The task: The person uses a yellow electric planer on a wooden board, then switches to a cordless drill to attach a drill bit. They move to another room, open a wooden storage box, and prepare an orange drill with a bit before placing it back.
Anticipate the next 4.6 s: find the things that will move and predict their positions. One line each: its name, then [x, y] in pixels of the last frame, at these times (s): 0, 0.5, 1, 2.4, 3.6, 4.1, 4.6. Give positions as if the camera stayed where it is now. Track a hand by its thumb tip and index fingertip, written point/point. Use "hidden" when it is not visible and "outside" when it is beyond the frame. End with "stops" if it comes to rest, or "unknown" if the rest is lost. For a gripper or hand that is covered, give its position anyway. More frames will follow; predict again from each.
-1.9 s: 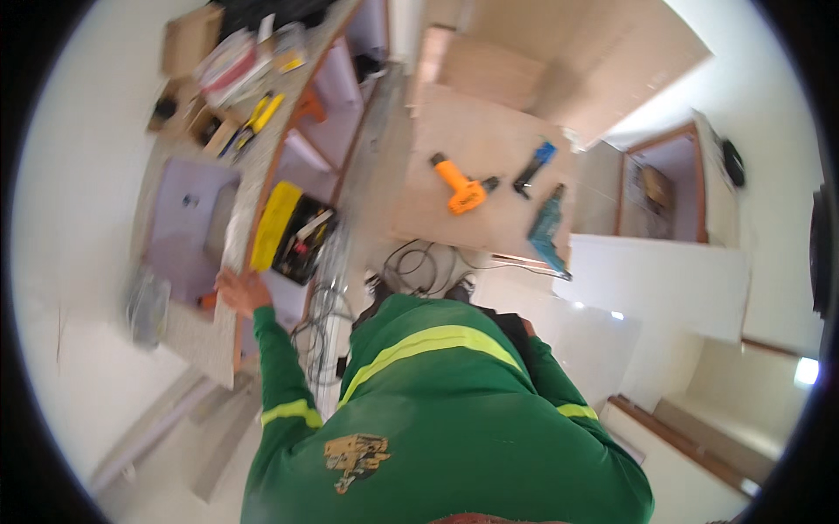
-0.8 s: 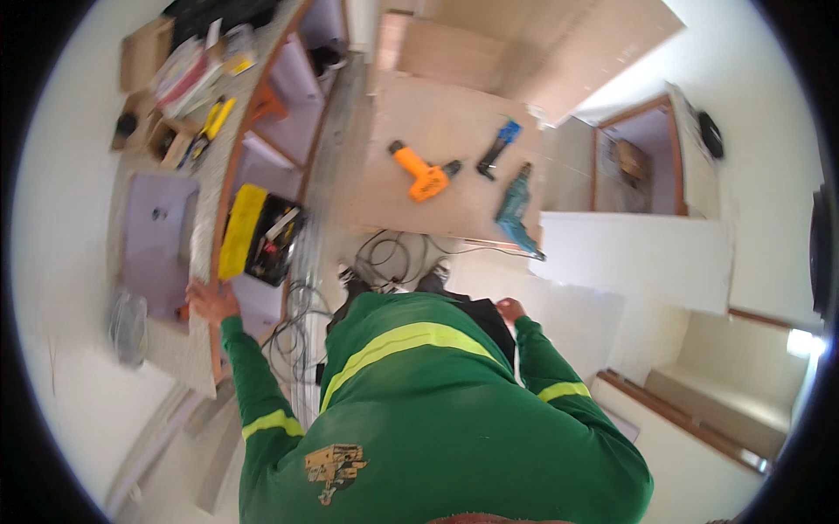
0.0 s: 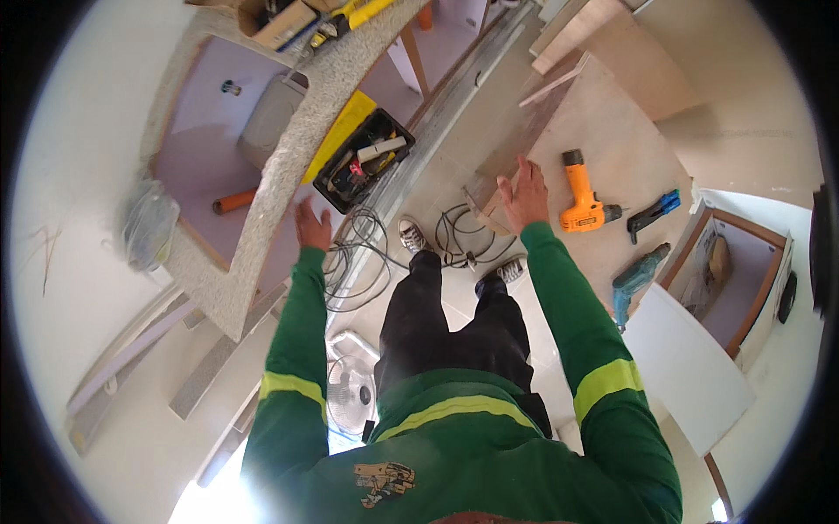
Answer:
yellow and black toolbox: [359, 153] [379, 155] [381, 165] [376, 177] [367, 157] stops
left hand: [325, 211]/[312, 197] [343, 182]/[333, 172] [363, 190]/[359, 187] [390, 144]/[375, 153] [366, 153]/[356, 156] stops
right hand: [504, 180]/[521, 161] [496, 186]/[514, 169] [497, 188]/[512, 170] stops

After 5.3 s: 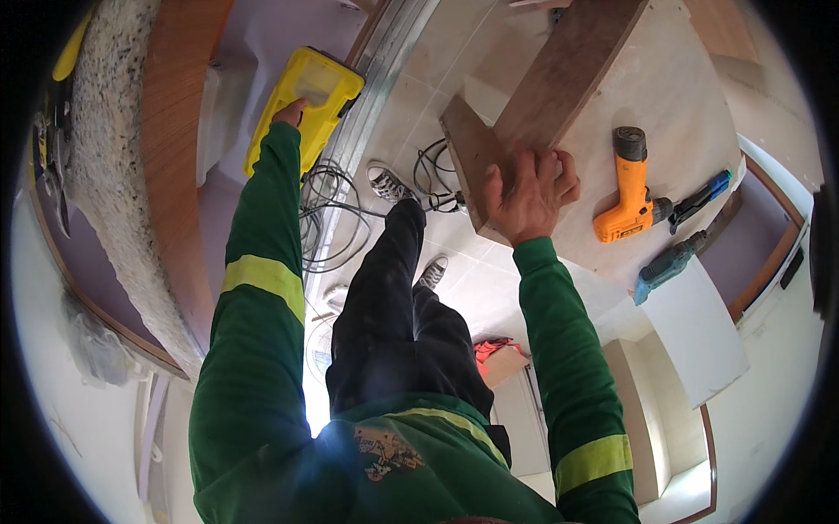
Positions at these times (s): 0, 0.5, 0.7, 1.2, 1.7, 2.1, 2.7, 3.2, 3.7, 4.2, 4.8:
left hand: [304, 93]/[300, 103] [304, 94]/[303, 98] [297, 90]/[293, 97] [290, 65]/[295, 54] [292, 88]/[291, 84] [309, 100]/[306, 99] [304, 104]/[302, 100] [311, 99]/[303, 91] [315, 93]/[301, 88] [306, 79]/[307, 68] [302, 158]/[300, 152]

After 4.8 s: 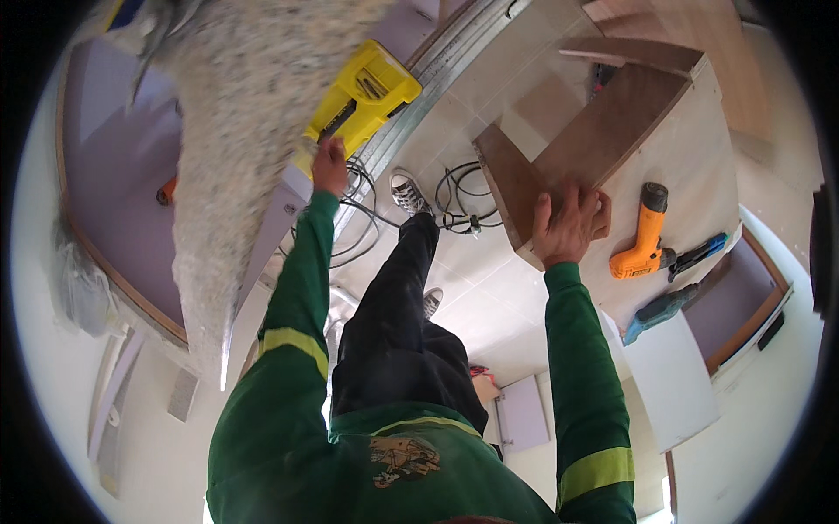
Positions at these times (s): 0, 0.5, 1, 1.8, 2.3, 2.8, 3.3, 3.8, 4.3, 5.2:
left hand: [341, 147]/[340, 141] [380, 269]/[371, 243] [389, 324]/[380, 312] [380, 288]/[368, 275] [383, 170]/[382, 170] [378, 104]/[379, 104] [373, 102]/[370, 105] [372, 93]/[367, 99] [371, 89]/[362, 98] [366, 98]/[360, 96]
right hand: [542, 198]/[563, 181] [545, 191]/[564, 175] [534, 235]/[546, 207] [578, 313]/[581, 299] [593, 170]/[628, 155] [577, 184]/[627, 167] [575, 188]/[626, 171] stops

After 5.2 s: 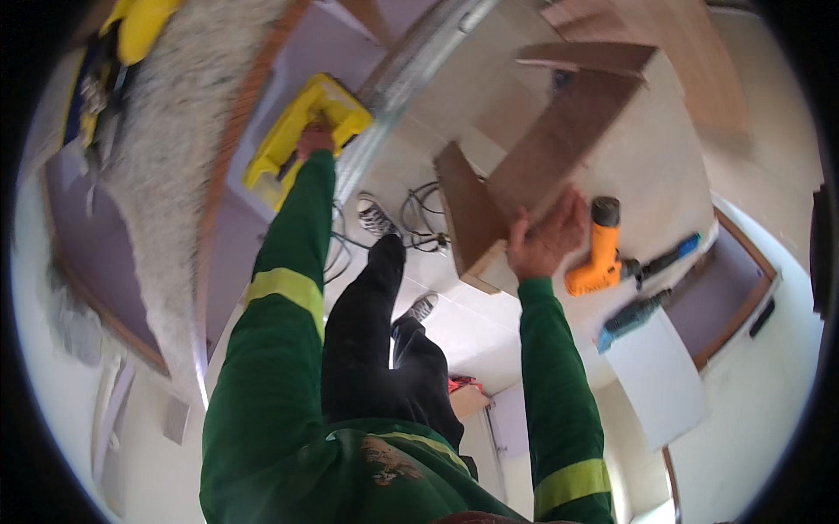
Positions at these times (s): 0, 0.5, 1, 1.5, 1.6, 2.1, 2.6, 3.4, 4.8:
yellow and black toolbox: [304, 139] [304, 139] [304, 139] [313, 132] [309, 135] [338, 147] [352, 135] [374, 117] [304, 144]
left hand: [325, 127]/[320, 125] [307, 117]/[299, 125] [311, 126]/[303, 127] [309, 108]/[300, 106] [316, 108]/[306, 103] [342, 93]/[340, 97] [352, 91]/[351, 95] [348, 99]/[344, 102] [361, 229]/[363, 219]
right hand: [518, 212]/[572, 188] [511, 210]/[565, 183] [514, 210]/[565, 184] [519, 208]/[572, 185] [520, 208]/[573, 185] [528, 205]/[581, 185] [532, 203]/[585, 183] [531, 206]/[583, 182] [507, 198]/[556, 171]

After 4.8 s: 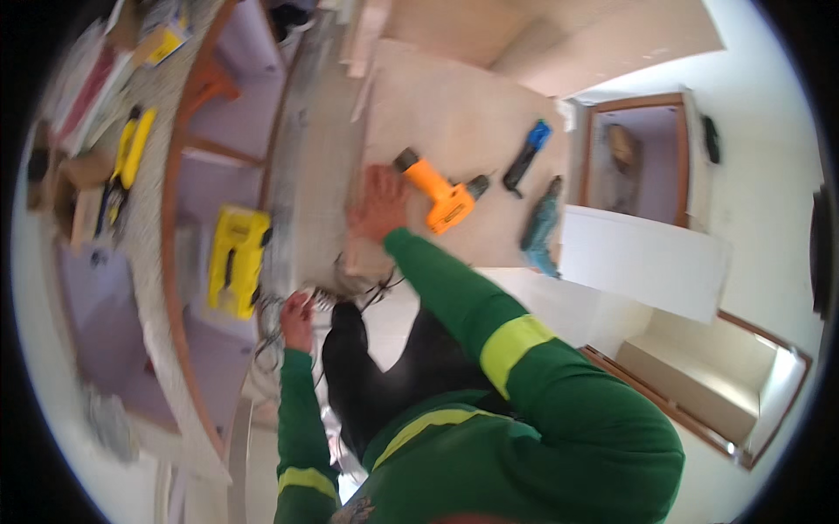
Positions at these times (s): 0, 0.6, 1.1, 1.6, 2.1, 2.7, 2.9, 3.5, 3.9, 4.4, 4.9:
teal corded drill: [541, 228] [541, 228] [541, 228] [541, 228] [541, 228] [541, 228] [541, 228] [541, 228] [533, 219] [555, 221] [577, 238]
left hand: [294, 293]/[295, 287] [333, 294]/[334, 295] [349, 240]/[341, 249] [341, 250]/[340, 254] [350, 242]/[349, 248] [314, 314]/[315, 310] [303, 338]/[302, 334] [314, 353]/[307, 348] [330, 325]/[322, 319] [376, 292]/[359, 266] [291, 323]/[292, 305]
right hand: [356, 206]/[376, 166] [364, 207]/[384, 166] [363, 212]/[388, 164] [363, 212]/[389, 165] [365, 214]/[386, 165] [365, 216]/[386, 171] [359, 214]/[382, 173] [485, 266]/[512, 234] [505, 250]/[545, 222] [540, 242]/[564, 216] [572, 263]/[563, 250]

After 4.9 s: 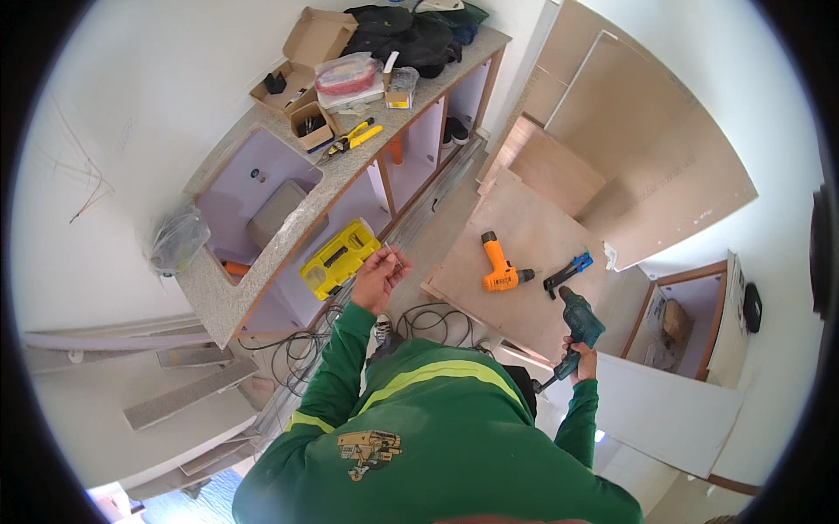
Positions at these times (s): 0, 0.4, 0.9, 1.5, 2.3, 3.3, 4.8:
teal corded drill: [581, 322] [579, 259] [557, 280] [544, 282] [546, 262] [460, 285] [447, 328]
small metal drill bit: [391, 254] [386, 181] [380, 178] [384, 201] [407, 186] [391, 182] [449, 211]
left hand: [389, 257]/[395, 251] [384, 193]/[390, 188] [360, 175]/[364, 170] [358, 197]/[364, 190] [380, 175]/[384, 172] [387, 183]/[400, 193] [438, 216]/[450, 239]
right hand: [574, 345]/[571, 337] [574, 318]/[572, 285] [561, 355]/[547, 293] [556, 354]/[539, 297] [552, 336]/[538, 283] [470, 335]/[478, 283] [519, 334]/[527, 320]

